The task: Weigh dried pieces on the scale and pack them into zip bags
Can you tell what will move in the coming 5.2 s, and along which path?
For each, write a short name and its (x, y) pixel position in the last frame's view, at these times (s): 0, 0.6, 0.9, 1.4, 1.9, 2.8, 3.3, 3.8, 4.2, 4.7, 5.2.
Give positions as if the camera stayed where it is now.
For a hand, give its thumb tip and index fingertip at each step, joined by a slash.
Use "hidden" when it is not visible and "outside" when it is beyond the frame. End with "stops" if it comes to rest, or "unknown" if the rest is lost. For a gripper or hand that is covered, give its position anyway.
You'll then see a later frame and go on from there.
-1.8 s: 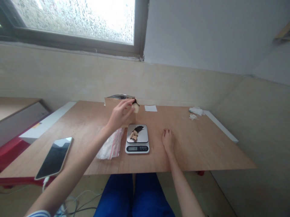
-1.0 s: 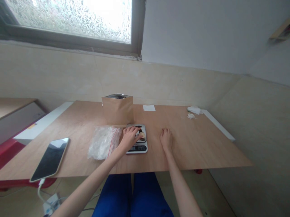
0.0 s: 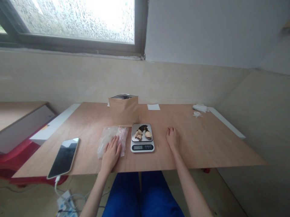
pale dried piece with dark rim: (148, 134) (148, 134) (148, 134) (148, 134) (148, 134) (153, 131) (176, 134) (175, 133) (176, 133) (166, 127) (152, 123)
broad tan dried slice: hidden hidden hidden hidden hidden (120, 101) (121, 96) (148, 133) stops
left hand: (120, 145)/(119, 137) (116, 96)/(117, 92) (122, 99)/(123, 105) (126, 100)/(121, 106) (129, 99)/(123, 107) (126, 105)/(126, 103) (125, 95)/(124, 93) (152, 130)/(151, 129) (144, 125)/(143, 125) (120, 145)/(121, 136) (118, 143)/(121, 137)
right hand: (170, 131)/(168, 129) (170, 131)/(168, 129) (170, 131)/(168, 129) (170, 131)/(168, 129) (163, 131)/(161, 130) (154, 134)/(155, 132) (175, 135)/(178, 135) (175, 135)/(177, 135) (175, 135)/(177, 135) (167, 129)/(168, 128) (157, 126)/(158, 124)

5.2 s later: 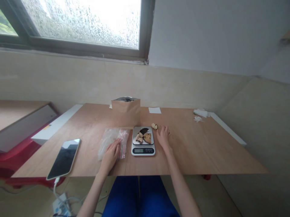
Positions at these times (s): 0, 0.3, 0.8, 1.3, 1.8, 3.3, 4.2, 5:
clear zip bag with red seal: (115, 142) (124, 138) (129, 138) (129, 137) (130, 137) (131, 139) hidden (132, 141)
broad tan dried slice: (147, 138) (147, 138) (147, 138) (147, 139) (148, 134) (131, 145) hidden hidden
knobbly tan dried pieces: (139, 138) (139, 138) (139, 138) (139, 138) (139, 138) (141, 140) hidden (132, 141)
left hand: (119, 146)/(122, 140) (126, 145)/(128, 135) (120, 137)/(121, 134) (124, 132)/(126, 135) (126, 133)/(129, 134) (124, 135)/(127, 134) unknown
right hand: (158, 130)/(159, 128) (134, 144)/(133, 146) (142, 141)/(140, 145) (147, 144)/(145, 140) (151, 136)/(150, 133) (140, 141)/(137, 137) (133, 134)/(135, 134) (143, 133)/(142, 131)

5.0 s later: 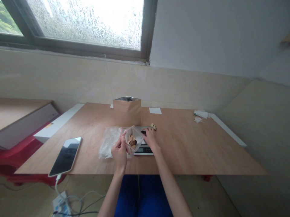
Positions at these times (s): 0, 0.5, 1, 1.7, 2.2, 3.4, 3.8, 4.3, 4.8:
clear zip bag with red seal: (133, 140) (134, 140) (133, 140) (134, 142) (134, 141) (140, 145) (139, 146) (143, 146) (142, 145)
left hand: (124, 136)/(126, 131) (127, 136)/(129, 133) (134, 139)/(134, 134) (133, 140)/(135, 138) (125, 138)/(125, 133) (124, 138)/(127, 140) stops
right hand: (143, 133)/(142, 131) (140, 133)/(139, 130) (135, 135)/(135, 133) (135, 136)/(133, 136) (144, 133)/(144, 130) (156, 137)/(147, 136) (157, 137)/(150, 140) (162, 137)/(156, 140) (162, 138)/(155, 141)

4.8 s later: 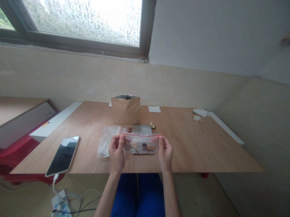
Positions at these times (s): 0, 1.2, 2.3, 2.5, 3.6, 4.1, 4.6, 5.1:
clear zip bag with red seal: (141, 143) (141, 145) (141, 146) (141, 147) (142, 148) (142, 151) stops
left hand: (123, 136)/(125, 139) (127, 137)/(129, 141) (131, 141)/(132, 140) (132, 141)/(132, 140) (135, 143)/(135, 144) (138, 145)/(139, 147) (138, 145)/(139, 145) (141, 145)/(141, 145)
right hand: (161, 136)/(154, 139) (156, 138)/(152, 141) (153, 140)/(151, 140) (154, 139)/(152, 139) (150, 141)/(149, 142) (145, 145)/(144, 145) (145, 144)/(144, 146) (142, 144)/(143, 145)

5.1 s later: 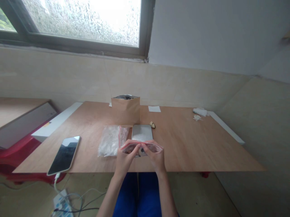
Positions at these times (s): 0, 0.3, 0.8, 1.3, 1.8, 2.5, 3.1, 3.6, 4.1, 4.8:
brown paper pouch: (126, 110) (126, 110) (126, 110) (126, 110) (126, 110) (126, 115) (129, 122) stops
clear zip bag with red seal: (141, 149) (142, 149) (144, 149) (171, 132) (170, 131) (173, 130) stops
pale dried piece with dark rim: (153, 125) (153, 125) (153, 125) (153, 125) (153, 125) (150, 123) (146, 129) stops
right hand: (142, 144)/(143, 145) (147, 142)/(143, 145) (163, 138)/(151, 145) (185, 124)/(178, 131) (172, 121)/(174, 118) (150, 127)/(150, 121) (129, 132)/(125, 131) (127, 129)/(122, 124) (128, 130)/(125, 126) (136, 132)/(132, 131)

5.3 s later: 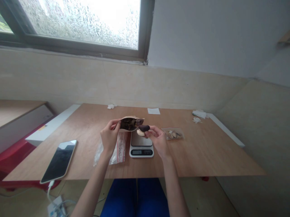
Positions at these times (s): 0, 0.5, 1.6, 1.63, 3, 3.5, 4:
brown paper pouch: (130, 124) (124, 115) (123, 112) stops
rounded cream dried piece: (141, 133) (142, 141) (145, 145) (145, 145) (148, 139) stops
dark brown dried piece: (144, 128) (139, 136) (136, 141) stops
left hand: (120, 121)/(121, 121) (112, 102)/(109, 102) (138, 145)/(138, 135) (138, 145)/(139, 135) (138, 132)/(138, 127) (118, 139)/(121, 136) (116, 95)/(114, 90)
right hand: (145, 132)/(144, 129) (141, 140)/(141, 139) (158, 140)/(155, 138) (158, 141)/(155, 139) (148, 141)/(149, 134) (162, 150)/(159, 149) (160, 150)/(157, 150)

